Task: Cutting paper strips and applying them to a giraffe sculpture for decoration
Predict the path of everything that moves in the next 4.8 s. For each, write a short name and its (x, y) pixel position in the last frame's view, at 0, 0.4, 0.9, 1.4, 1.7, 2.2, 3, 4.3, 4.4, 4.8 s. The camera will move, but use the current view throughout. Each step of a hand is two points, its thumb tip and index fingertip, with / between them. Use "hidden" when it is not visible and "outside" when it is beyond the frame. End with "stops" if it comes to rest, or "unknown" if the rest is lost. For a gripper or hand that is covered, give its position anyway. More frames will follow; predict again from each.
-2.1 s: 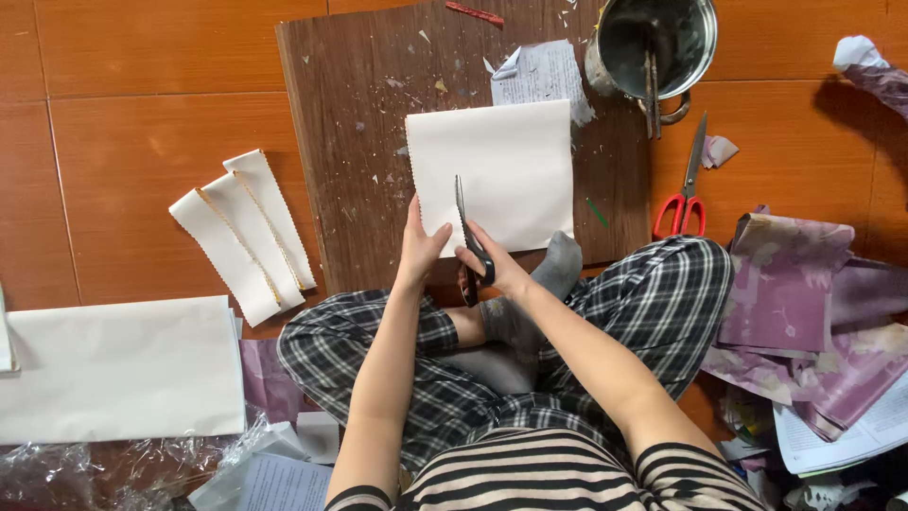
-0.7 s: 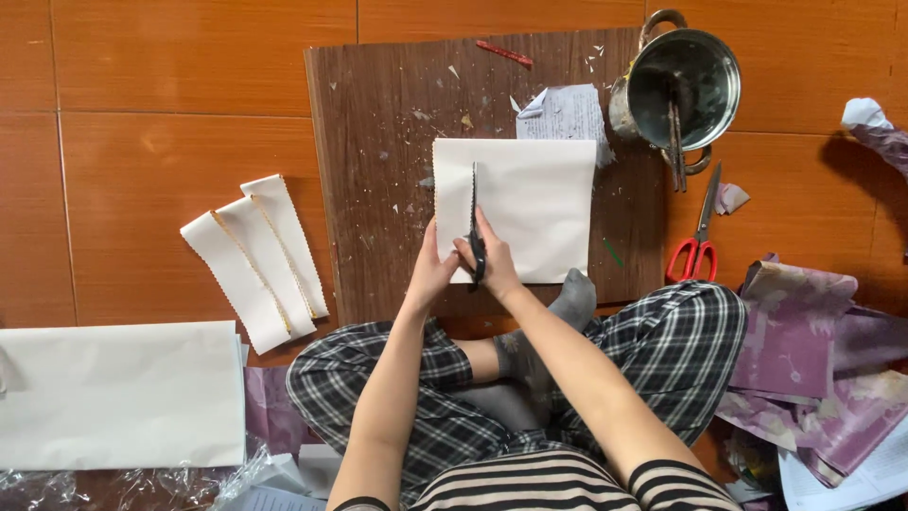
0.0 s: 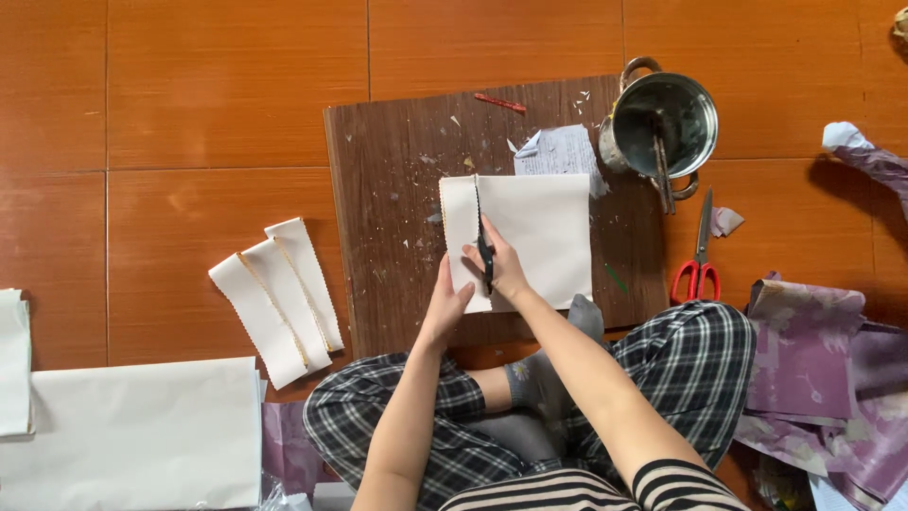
black-handled pinking shears: (484, 244) (484, 238) (523, 301) (530, 354) (535, 376) (494, 354) (475, 330) (474, 298) (471, 290) (478, 271)
folded white paper with zigzag edge: (525, 240) (529, 248) (527, 255) (527, 255) (532, 253) (478, 244) (466, 249) (484, 270) (483, 269) (497, 265)
white zigzag paper strip: hidden (463, 246) (255, 306) (239, 341) stops
left hand: (473, 289)/(451, 247) (472, 295)/(452, 256) (291, 329)/(250, 306) (460, 288)/(456, 283) (495, 287)/(479, 279) (457, 290)/(436, 277) (463, 299)/(434, 279) (470, 305)/(431, 267) (469, 306)/(433, 267) (469, 302)/(437, 260)
right hand: (461, 248)/(479, 215) (463, 244)/(482, 210) (513, 314)/(516, 273) (519, 369)/(523, 327) (525, 395)/(526, 348) (485, 373)/(487, 324) (454, 339)/(468, 307) (448, 302)/(461, 264) (454, 291)/(465, 259) (458, 277)/(474, 242)

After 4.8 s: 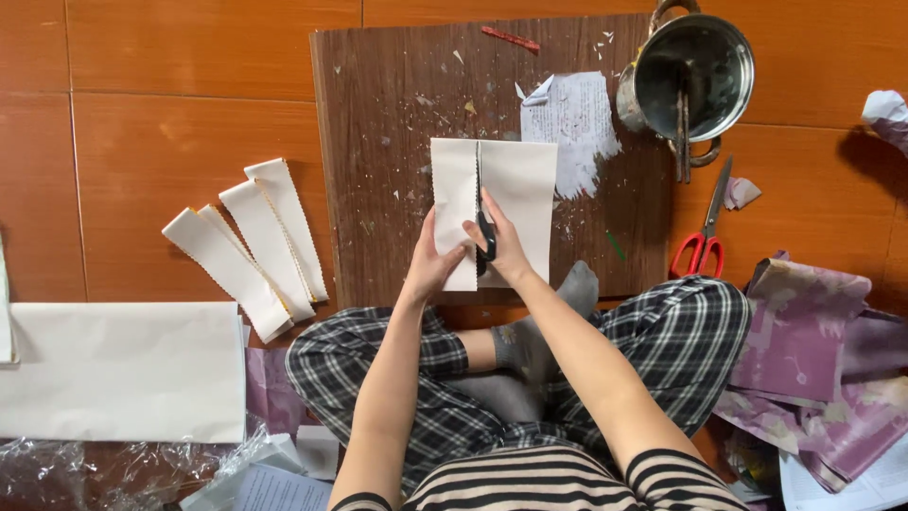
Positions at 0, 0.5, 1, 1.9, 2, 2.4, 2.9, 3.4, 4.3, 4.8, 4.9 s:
black-handled pinking shears: (482, 216) (483, 198) (519, 246) (518, 238) (518, 244) (494, 258) (473, 288) (468, 291) (470, 271) (478, 252) (475, 257)
folded white paper with zigzag edge: (504, 210) (509, 209) (508, 216) (516, 212) (491, 209) (455, 196) (434, 182) (436, 183) (455, 216) (467, 222) (468, 223)
white zigzag paper strip: hidden (456, 207) (230, 255) (227, 271) stops
left hand: (470, 248)/(439, 201) (462, 244)/(436, 198) (258, 274)/(197, 248) (497, 265)/(483, 240) (477, 257)/(461, 234) (458, 247)/(428, 217) (446, 230)/(408, 205) (449, 235)/(414, 207) (454, 254)/(413, 207) (469, 259)/(427, 210) (464, 260)/(422, 212)
right hand: (460, 221)/(480, 183) (465, 204)/(484, 169) (506, 253)/(517, 216) (500, 254)/(521, 220) (497, 264)/(530, 225) (473, 270)/(503, 230) (458, 319)/(467, 260) (447, 305)/(462, 263) (448, 286)/(462, 251) (456, 260)/(468, 222) (456, 261)/(474, 224)

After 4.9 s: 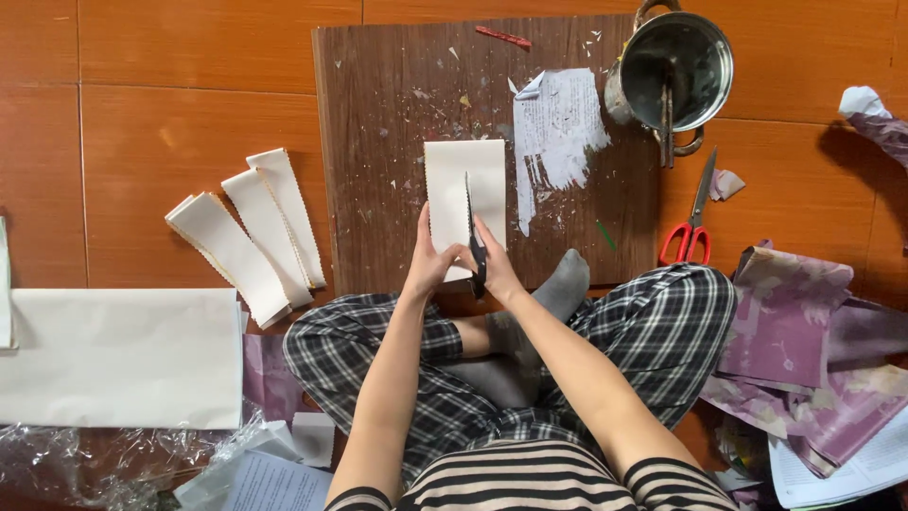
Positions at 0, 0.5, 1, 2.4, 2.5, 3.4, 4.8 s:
black-handled pinking shears: (474, 241) (480, 217) (484, 201) (520, 232) (519, 230) (514, 229) hidden
folded white paper with zigzag edge: (467, 204) (478, 205) (483, 210) (215, 247) (222, 250) (208, 192) (196, 220)
white zigzag paper strip: (289, 216) (289, 216) (289, 216) (289, 216) (289, 216) (233, 163) (223, 189)
left hand: (463, 246)/(423, 200) (466, 246)/(432, 200) (473, 252)/(443, 203) (262, 249)/(213, 232) (258, 252)/(209, 259) (277, 210)/(215, 181) (182, 396)/(176, 406)
right hand: (455, 243)/(473, 211) (453, 215)/(478, 188) (458, 204)/(487, 179) (515, 231)/(507, 230) stops

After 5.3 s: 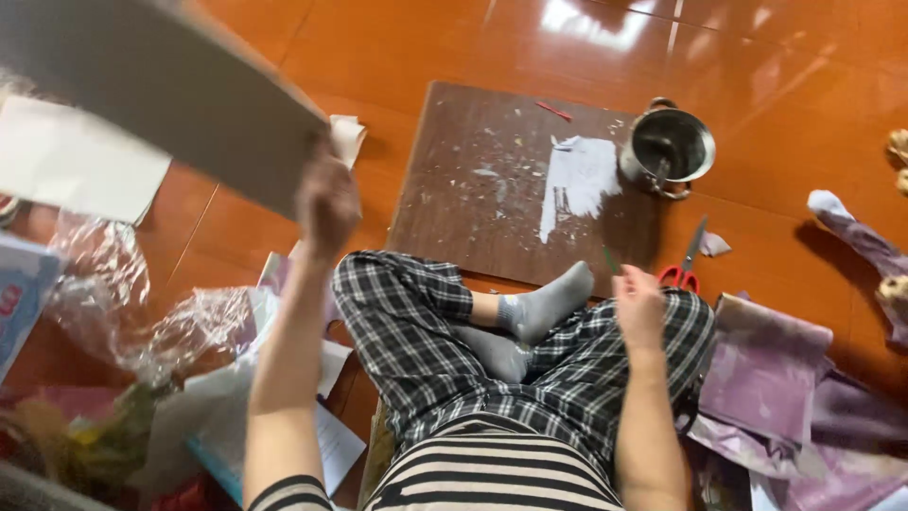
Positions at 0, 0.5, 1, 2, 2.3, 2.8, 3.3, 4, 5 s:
large yellow and white paper sheet: (170, 99) (510, 205) (501, 203) (507, 220) (507, 180) (482, 67) (500, 154) (502, 154) (500, 144)
left hand: (330, 169)/(331, 153) (416, 231)/(413, 230) (392, 218)/(393, 205) (400, 232)/(391, 217) (393, 207)/(384, 202) (369, 188)/(393, 194) (392, 221)/(387, 218) (398, 234)/(394, 229) (390, 208)/(390, 207)
right hand: (619, 280)/(626, 266) (561, 307)/(561, 295) (586, 263)/(599, 260) (517, 191)/(517, 182) (517, 139)/(518, 144) (481, 137)/(483, 136) (509, 256)/(509, 244) (598, 257)/(606, 253) (598, 246)/(602, 246)

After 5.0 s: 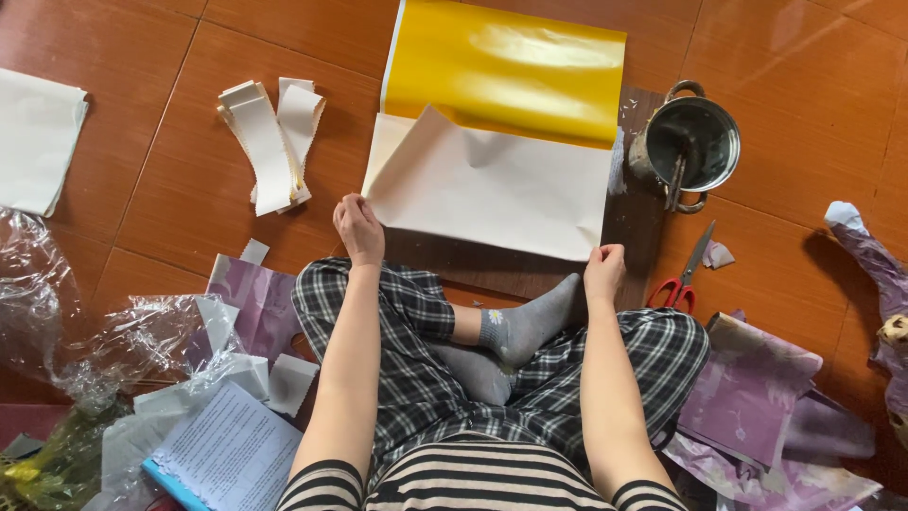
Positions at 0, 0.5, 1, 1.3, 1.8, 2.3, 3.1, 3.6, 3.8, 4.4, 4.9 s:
left hand: (365, 204)/(365, 204) (375, 218)/(365, 211) (374, 201)/(371, 194) (401, 208)/(387, 185) (489, 249)/(491, 221) (492, 245)/(495, 221) (381, 211)/(356, 192) (374, 218)/(360, 211) (374, 218)/(372, 215) (375, 208)/(372, 215) (373, 207)/(372, 214)
right hand: (598, 249)/(603, 250) (602, 244)/(605, 243) (603, 241)/(606, 244) (603, 241)/(605, 243) (605, 243)/(607, 244) (605, 242)/(606, 245) (604, 244)/(606, 243) (599, 239)/(603, 236) (598, 239)/(600, 236) (601, 237)/(605, 230) (594, 233)/(596, 216)

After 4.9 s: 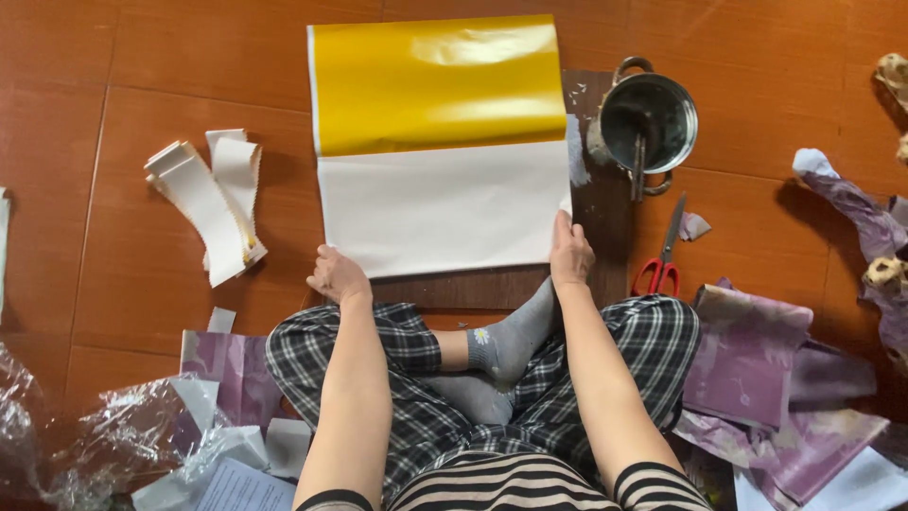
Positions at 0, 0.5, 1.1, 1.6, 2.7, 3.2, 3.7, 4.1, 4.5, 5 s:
large yellow and white paper sheet: (443, 148) (439, 149) (435, 143) (436, 139) (435, 148) (440, 149) (442, 156) (444, 157) (436, 160) (440, 176)
left hand: (330, 247)/(330, 254) (327, 248)/(328, 254) (445, 259)/(441, 231) (443, 254)/(441, 227) (369, 276)/(362, 233) (363, 279)/(334, 236) (361, 289)/(325, 237) (362, 291)/(329, 234) (360, 292)/(321, 240) (365, 297)/(327, 242)
right hand: (560, 228)/(559, 210) (559, 229)/(556, 206) (553, 230)/(551, 201) (555, 228)/(553, 199) (533, 267)/(530, 267) (556, 261)/(566, 255) (565, 259)/(571, 260) (575, 257)/(587, 248) (530, 145)/(533, 133) (547, 50)/(566, 41)

